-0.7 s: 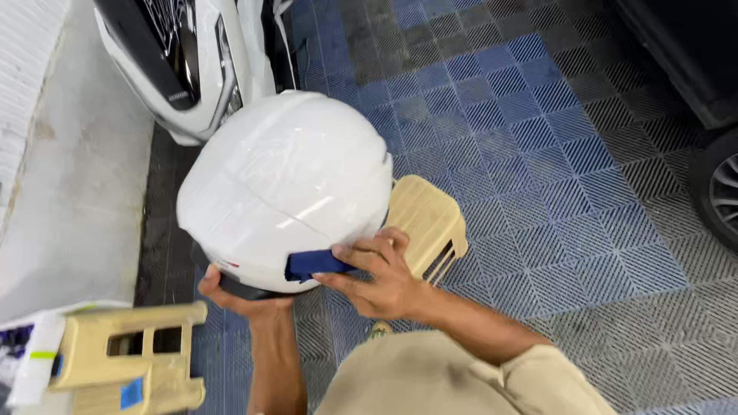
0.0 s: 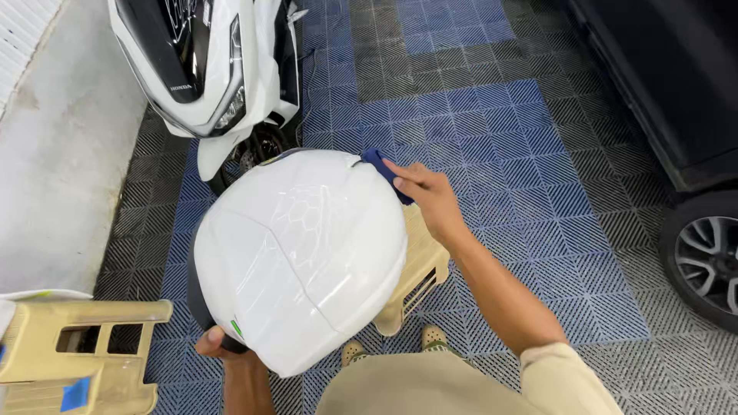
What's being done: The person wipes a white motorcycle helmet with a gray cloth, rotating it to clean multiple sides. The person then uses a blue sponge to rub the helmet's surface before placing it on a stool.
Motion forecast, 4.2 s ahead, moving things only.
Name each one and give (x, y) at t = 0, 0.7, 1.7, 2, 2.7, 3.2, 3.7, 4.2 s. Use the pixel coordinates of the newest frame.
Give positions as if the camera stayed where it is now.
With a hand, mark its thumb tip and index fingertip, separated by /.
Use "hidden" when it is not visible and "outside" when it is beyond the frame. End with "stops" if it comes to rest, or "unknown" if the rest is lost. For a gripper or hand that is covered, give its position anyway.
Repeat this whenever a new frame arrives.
white motorcycle helmet: (300, 259) (304, 260) (288, 258) (279, 249) (275, 231) (289, 244) (285, 250) (313, 239)
dark blue sponge applicator: (387, 175) (319, 243) (315, 279) (355, 205) (320, 275) (323, 298) (364, 196) (379, 242)
left hand: (223, 334)/(233, 284) (247, 324)/(259, 282) (219, 320)/(245, 274) (207, 305)/(228, 252) (194, 283)/(214, 241) (203, 282)/(229, 242) (233, 326)/(245, 283) (276, 294)/(283, 257)
right hand: (397, 190)/(390, 168) (348, 266)/(326, 258) (348, 262)/(342, 255) (355, 244)/(344, 223) (336, 285)/(329, 277) (325, 292)/(307, 287) (367, 198)/(358, 175) (401, 265)/(385, 242)

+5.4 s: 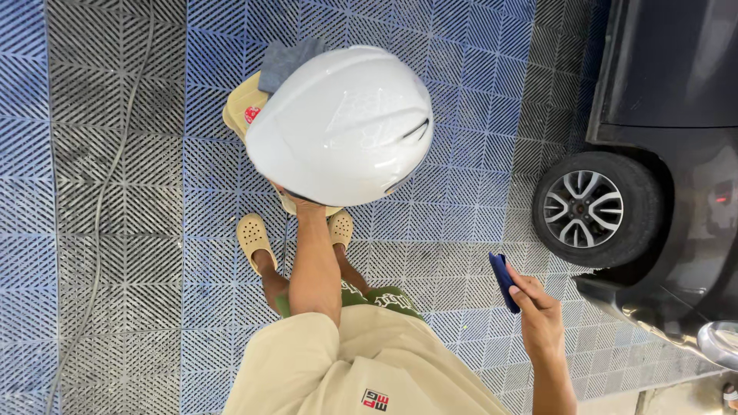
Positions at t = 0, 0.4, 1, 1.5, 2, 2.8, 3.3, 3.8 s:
white motorcycle helmet: (341, 127) (323, 142) (319, 157) (324, 156) (323, 153) (359, 115) (359, 115) hidden
dark blue sponge applicator: (504, 282) (492, 276) (488, 273) (485, 269) (474, 218) (70, 259) outside outside
left hand: (279, 145)/(298, 123) (274, 148)/(291, 134) (271, 157)/(283, 147) (268, 149)/(277, 140) (255, 169)/(260, 163) (97, 376)/(109, 362) (44, 384)/(60, 376) outside
right hand: (511, 290)/(508, 269) (498, 283)/(494, 261) (496, 280)/(489, 259) (492, 274)/(484, 256) (479, 223)/(479, 199) (93, 265)/(67, 229) outside outside

